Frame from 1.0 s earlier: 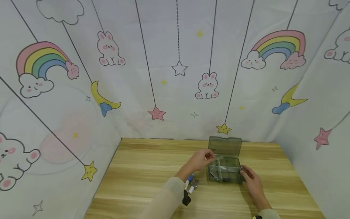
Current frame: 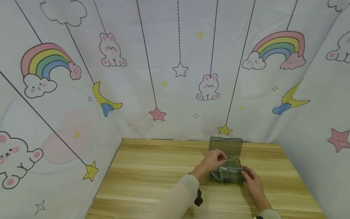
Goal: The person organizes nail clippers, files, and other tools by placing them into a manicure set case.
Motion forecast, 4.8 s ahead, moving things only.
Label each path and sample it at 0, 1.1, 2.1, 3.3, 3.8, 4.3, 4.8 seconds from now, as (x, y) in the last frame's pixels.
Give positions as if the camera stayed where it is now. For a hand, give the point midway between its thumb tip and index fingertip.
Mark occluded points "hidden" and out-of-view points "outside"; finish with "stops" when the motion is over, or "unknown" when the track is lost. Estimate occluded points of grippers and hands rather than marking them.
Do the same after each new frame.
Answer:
slim metal manicure tool: (232, 159) (234, 164) (233, 167) (237, 174) (236, 178) stops
left hand: (222, 160) (226, 164) (225, 164) (231, 174) (232, 177) (231, 179) (231, 180)

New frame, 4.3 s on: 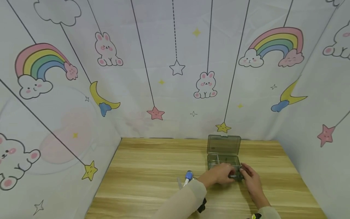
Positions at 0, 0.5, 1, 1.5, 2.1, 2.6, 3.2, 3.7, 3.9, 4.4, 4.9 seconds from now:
slim metal manicure tool: (234, 176) (234, 175) hidden hidden hidden hidden hidden hidden (237, 172) (237, 165) (236, 160)
left hand: (230, 176) (230, 177) (231, 179) (232, 176) (230, 178) (229, 178) (231, 177) (231, 175) (231, 174) (230, 166) (231, 161)

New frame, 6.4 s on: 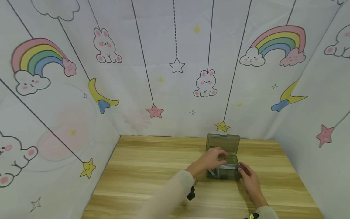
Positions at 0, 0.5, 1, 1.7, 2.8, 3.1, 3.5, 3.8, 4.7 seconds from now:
flat metal nail file: (179, 181) (179, 181) (179, 181) (180, 188) (179, 189) (188, 178) (207, 164) (219, 158) (231, 157)
left hand: (223, 158) (200, 158) (181, 166) (177, 182) (175, 185) (183, 177) (200, 163) (211, 157) (223, 158)

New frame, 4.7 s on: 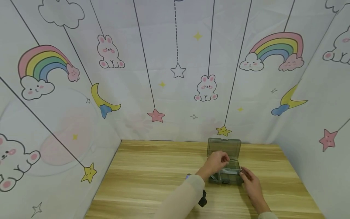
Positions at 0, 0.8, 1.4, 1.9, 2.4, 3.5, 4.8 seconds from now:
blue nail polish bottle with white cap: (188, 176) (188, 176) (188, 176) (188, 176) (188, 180) (197, 170) (233, 175)
left hand: (225, 162) (218, 159) (196, 166) (187, 172) (186, 176) (197, 169) (232, 174)

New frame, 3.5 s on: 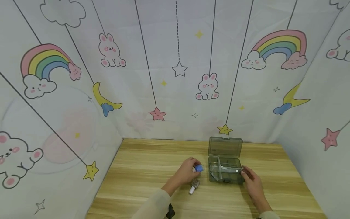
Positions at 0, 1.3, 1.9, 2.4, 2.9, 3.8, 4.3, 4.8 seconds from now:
blue nail polish bottle with white cap: (198, 168) (234, 174) (233, 175) (232, 178) stops
clear glitter nail polish bottle with white cap: (194, 187) (194, 187) (194, 187) (194, 187) (193, 189) (194, 184) (198, 182) (205, 175)
left hand: (198, 168) (233, 173) (233, 173) (208, 171) (195, 177) (192, 182) (196, 179) (204, 173)

